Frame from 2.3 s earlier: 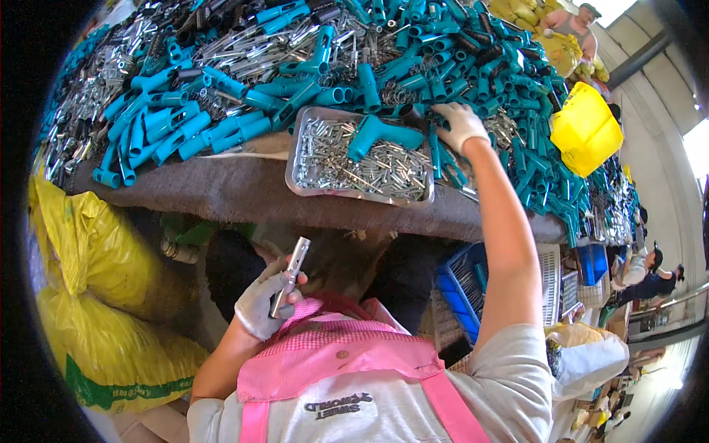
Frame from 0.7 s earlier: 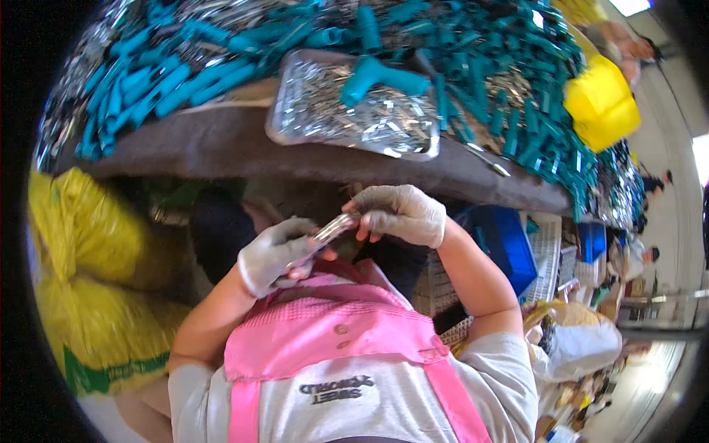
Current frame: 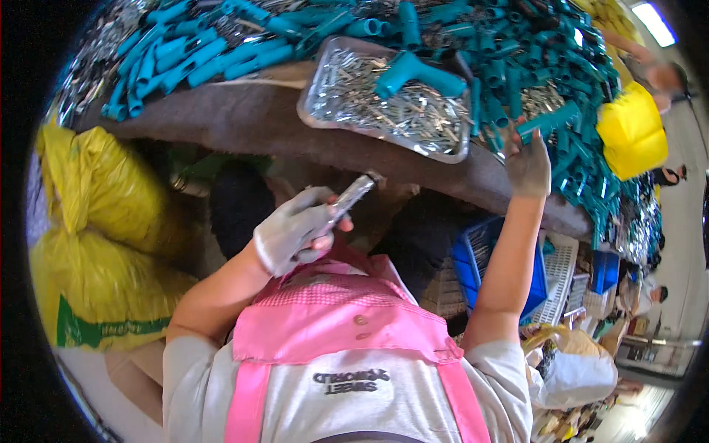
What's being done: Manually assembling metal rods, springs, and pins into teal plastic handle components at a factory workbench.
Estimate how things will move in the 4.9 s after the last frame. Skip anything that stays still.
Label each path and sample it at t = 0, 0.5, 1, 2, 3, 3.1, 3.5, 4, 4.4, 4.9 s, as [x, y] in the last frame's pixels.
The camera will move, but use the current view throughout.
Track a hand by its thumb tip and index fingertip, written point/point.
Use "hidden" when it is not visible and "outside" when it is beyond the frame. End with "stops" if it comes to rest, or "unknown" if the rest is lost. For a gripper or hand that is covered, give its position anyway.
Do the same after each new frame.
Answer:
silver metal tube: [346, 202] [323, 227] [301, 255] [366, 258] [336, 182] [338, 182] hidden hidden hidden hidden
teal slotted plastic sleeve: [546, 122] [382, 205] [360, 236] [349, 262] [329, 190] [332, 190] [336, 194] [338, 196] [332, 203] [292, 180]
small silver pin: hidden hidden hidden hidden hidden [428, 121] [341, 193] hidden hidden hidden
left hand: [330, 211]/[337, 202] [334, 234]/[345, 222] [318, 236]/[333, 240] [341, 251]/[346, 250] [309, 191]/[325, 199] [312, 190]/[327, 200] [318, 197]/[335, 197] [323, 206]/[334, 195] [316, 213]/[329, 199] [285, 212]/[285, 178]
right hand: [529, 129]/[520, 120] [366, 224]/[357, 205] [381, 210]/[371, 217] [363, 226]/[349, 236] [424, 125]/[426, 114] [428, 123]/[431, 110] [356, 198]/[353, 189] [346, 212]/[352, 191] [336, 208]/[335, 186] [296, 190]/[302, 173]

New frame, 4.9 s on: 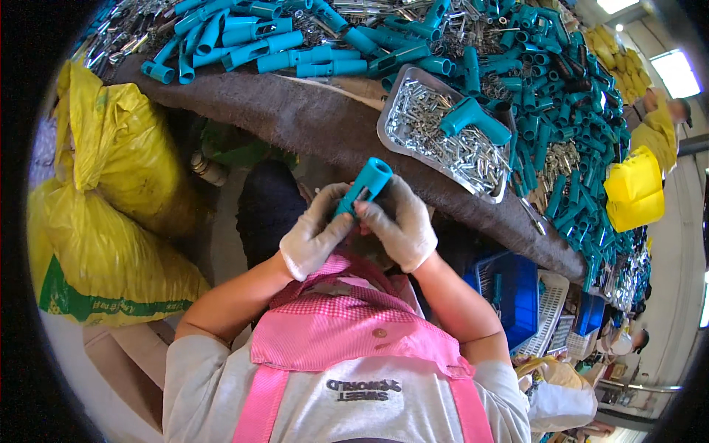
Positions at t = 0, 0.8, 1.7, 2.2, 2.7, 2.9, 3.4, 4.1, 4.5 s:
silver metal tube: hidden [334, 253] [344, 249] [349, 250] [340, 252] [334, 254] [333, 247] [344, 273] [343, 259]
teal slotted plastic sleeve: [361, 193] [359, 187] [364, 182] [383, 192] [363, 188] [351, 189] [345, 182] [382, 207] [368, 195]
left hand: [352, 221]/[351, 188] [341, 179]/[370, 192] [349, 175]/[367, 186] [373, 193]/[382, 191] [361, 193]/[369, 190] [348, 189]/[361, 192] [333, 173]/[352, 179] [370, 193]/[399, 211] [357, 185]/[383, 197]
right hand: [367, 203]/[370, 188] [423, 131]/[418, 117] [411, 168]/[412, 162] [388, 202]/[397, 195] [409, 164]/[407, 158] [414, 142]/[405, 130] [412, 133]/[415, 124] [400, 213]/[388, 202] [362, 249]/[358, 231]

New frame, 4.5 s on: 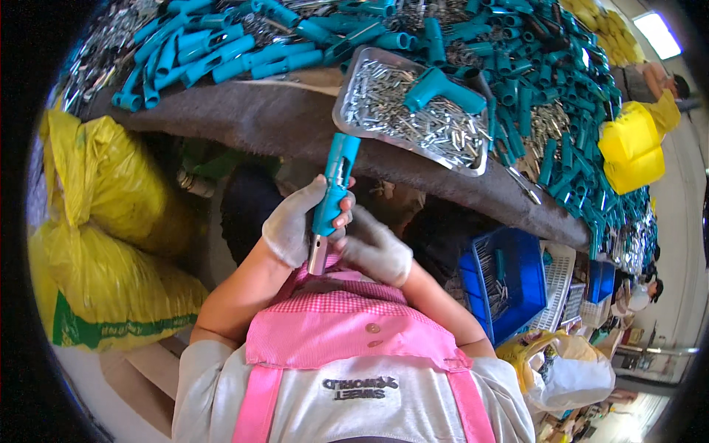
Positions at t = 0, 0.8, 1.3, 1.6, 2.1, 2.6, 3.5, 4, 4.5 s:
silver metal tube: [318, 254] [337, 216] [322, 228] [319, 249] hidden hidden hidden hidden hidden
teal slotted plastic sleeve: [336, 184] [316, 147] [312, 149] [339, 180] [378, 182] [354, 192] [366, 204] [345, 194] [326, 185]
black grip sleeve: [480, 84] [480, 84] [480, 84] [486, 80] [447, 171] [398, 189] [429, 204] [382, 202] [350, 165]
teal pistol-grip handle: [441, 89] [441, 89] [441, 89] [441, 89] [441, 89] [441, 89] [441, 89] [441, 89] [457, 86]
left hand: [322, 176]/[353, 184] [302, 149]/[327, 143] [295, 145]/[325, 141] [332, 177]/[349, 182] [369, 201]/[361, 172] [359, 208]/[357, 178] [356, 218]/[355, 188] [369, 222]/[373, 181] [360, 195]/[338, 164]
right hand: [340, 240]/[335, 223] [330, 237]/[333, 224] [432, 141]/[430, 124] [484, 86]/[487, 78] [456, 187]/[461, 151] [416, 209]/[418, 170] [429, 205]/[427, 174] [402, 188]/[390, 174] [462, 105]/[476, 76]

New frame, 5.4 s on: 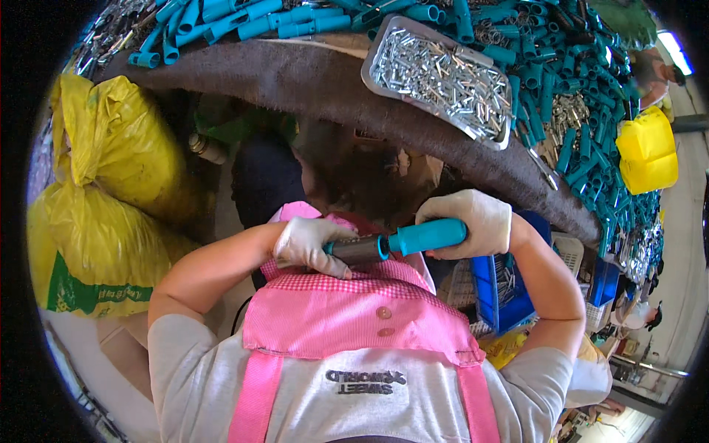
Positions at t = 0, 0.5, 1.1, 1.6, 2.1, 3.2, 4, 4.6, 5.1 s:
silver metal tube: hidden hidden hidden hidden hidden [320, 12] [407, 123] [432, 179] [407, 199]
teal slotted plastic sleeve: [330, 248] [326, 230] [322, 208] hidden hidden [358, 73] [390, 163] [391, 183] [367, 202]
black grip sleeve: [359, 250] [363, 263] [349, 198] [338, 183] [336, 192] [394, 131] [374, 196] hidden hidden
teal pistol-grip handle: [429, 236] [431, 219] [433, 206] [405, 170] [392, 166] [430, 188] [359, 226] [305, 190] [264, 182]
thin metal rod: hidden hidden hidden hidden hidden hidden hidden [474, 175] [451, 202]
left hand: [349, 277]/[360, 253] [349, 287]/[369, 275] [341, 216]/[342, 186] [347, 208]/[343, 176] [349, 206]/[343, 180] [351, 68]/[343, 28] [395, 139]/[407, 136] [409, 194]/[418, 177] [385, 213]/[392, 187]
right hand: [440, 252]/[423, 225] [429, 247]/[414, 247] [460, 222]/[441, 190] [465, 198]/[439, 167] [484, 150]/[463, 128] [418, 190]/[424, 161] [523, 121]/[525, 112] [482, 184]/[474, 165] [449, 215]/[444, 192]

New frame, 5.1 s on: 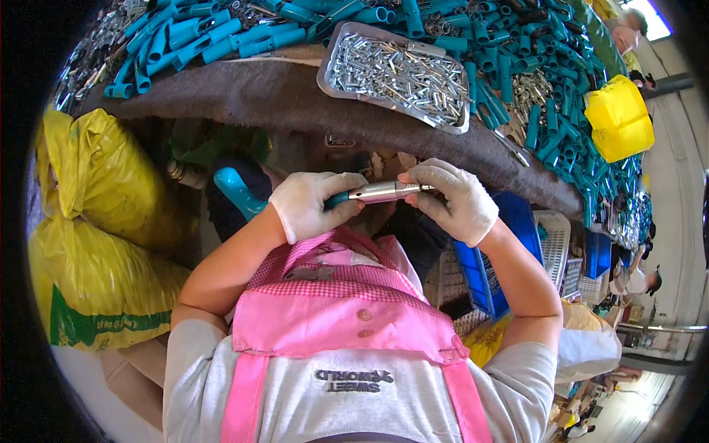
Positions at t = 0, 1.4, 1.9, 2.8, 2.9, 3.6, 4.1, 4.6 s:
silver metal tube: [374, 193] [378, 219] [384, 224] [370, 173] [364, 171] [353, 159] [371, 182] [362, 202]
black grip sleeve: hidden hidden hidden [313, 235] [315, 233] [318, 220] hidden hidden
teal pistol-grip handle: [238, 194] [231, 204] [234, 171] [289, 252] [293, 249] [301, 233] [255, 200] [225, 207]
ribbed metal nozzle tip: hidden hidden hidden hidden hidden hidden [430, 162] [394, 198]
left hand: [355, 208]/[359, 183] [361, 229]/[363, 210] [361, 231]/[370, 214] [363, 171]/[369, 189] [358, 171]/[363, 186] [345, 155]/[353, 181] [365, 196]/[369, 188] [355, 221]/[362, 193]
right hand: [416, 201]/[408, 179] [394, 228]/[394, 207] [388, 242]/[399, 230] [580, 103]/[588, 102] [562, 82]/[563, 82] [520, 89]/[526, 85] [423, 182]/[424, 154] [399, 205]/[390, 180]

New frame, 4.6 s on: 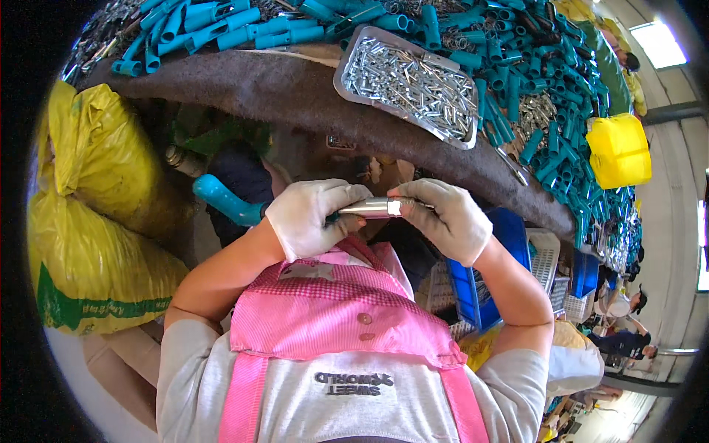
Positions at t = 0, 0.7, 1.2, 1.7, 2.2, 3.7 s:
silver metal tube: [367, 208] [354, 208] [346, 206] [348, 215] [342, 227] hidden
black grip sleeve: hidden [251, 213] [245, 210] [243, 208] [243, 213] [344, 235]
teal pistol-grip handle: [227, 202] [209, 205] [197, 202] [198, 194] [200, 195] [364, 253]
ribbed metal nozzle tip: [399, 207] [387, 206] [376, 205] [374, 216] [374, 231] hidden
left hand: [358, 226]/[367, 199] [342, 223]/[348, 198] [336, 221]/[340, 196] [331, 224]/[333, 199] [328, 238]/[333, 218] [331, 212]/[335, 213]
right hand: [404, 214]/[396, 189] [392, 213]/[385, 187] [379, 211]/[377, 175] [377, 226]/[366, 196] [373, 227]/[362, 209] [360, 265]/[368, 237]

